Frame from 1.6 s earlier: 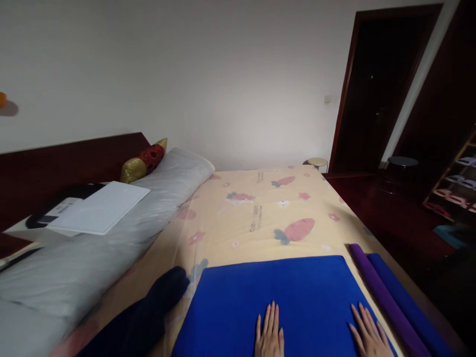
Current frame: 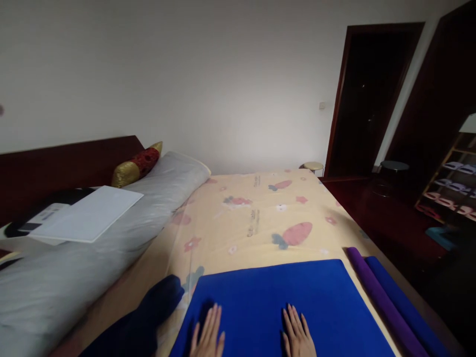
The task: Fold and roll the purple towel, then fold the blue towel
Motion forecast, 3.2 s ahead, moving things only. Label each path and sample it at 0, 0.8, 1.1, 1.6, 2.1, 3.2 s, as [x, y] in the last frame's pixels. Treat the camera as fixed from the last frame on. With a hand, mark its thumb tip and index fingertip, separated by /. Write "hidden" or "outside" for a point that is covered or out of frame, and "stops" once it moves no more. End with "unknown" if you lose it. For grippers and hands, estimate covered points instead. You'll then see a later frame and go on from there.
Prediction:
left hand: [229, 333]/[232, 308] [275, 337]/[278, 314] [275, 337]/[277, 313] [263, 342]/[266, 319] unknown
right hand: [283, 332]/[282, 310] [340, 334]/[340, 309] [353, 335]/[353, 309] [287, 336]/[286, 313] [337, 327]/[335, 305] [278, 292]/[277, 275]

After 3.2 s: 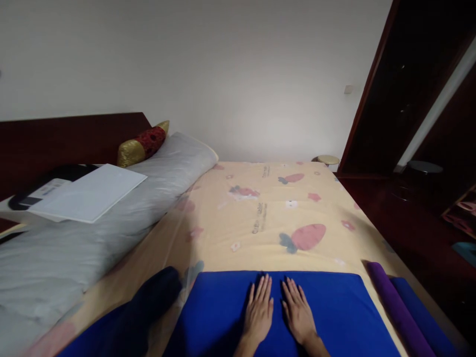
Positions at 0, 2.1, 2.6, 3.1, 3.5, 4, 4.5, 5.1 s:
blue towel: [281, 319] [280, 313] [281, 312] [313, 302] [293, 277] [295, 320] [293, 256] [291, 323]
left hand: [267, 300]/[271, 281] [279, 272]/[281, 270] [279, 268]/[283, 271] [251, 229]/[246, 227] [212, 245]/[211, 237] [209, 300]/[204, 280] [222, 237]/[217, 232] outside

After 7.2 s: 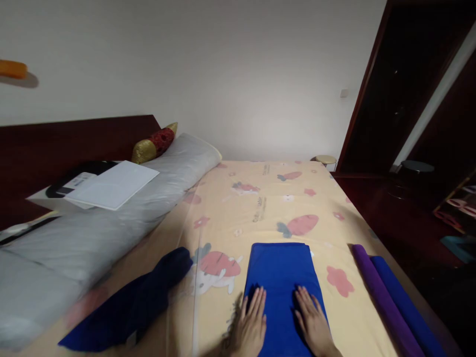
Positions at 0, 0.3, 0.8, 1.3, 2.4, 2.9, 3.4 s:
left hand: [262, 316]/[269, 294] [265, 305]/[268, 286] [281, 335]/[282, 308] [274, 309]/[281, 289] [261, 262]/[262, 247] [259, 254]/[256, 241] [264, 255]/[262, 241]
right hand: [296, 315]/[295, 293] [294, 306]/[293, 285] [288, 333]/[286, 310] [292, 310]/[286, 289] [292, 265]/[291, 250] [295, 254]/[298, 243] [291, 256]/[293, 244]

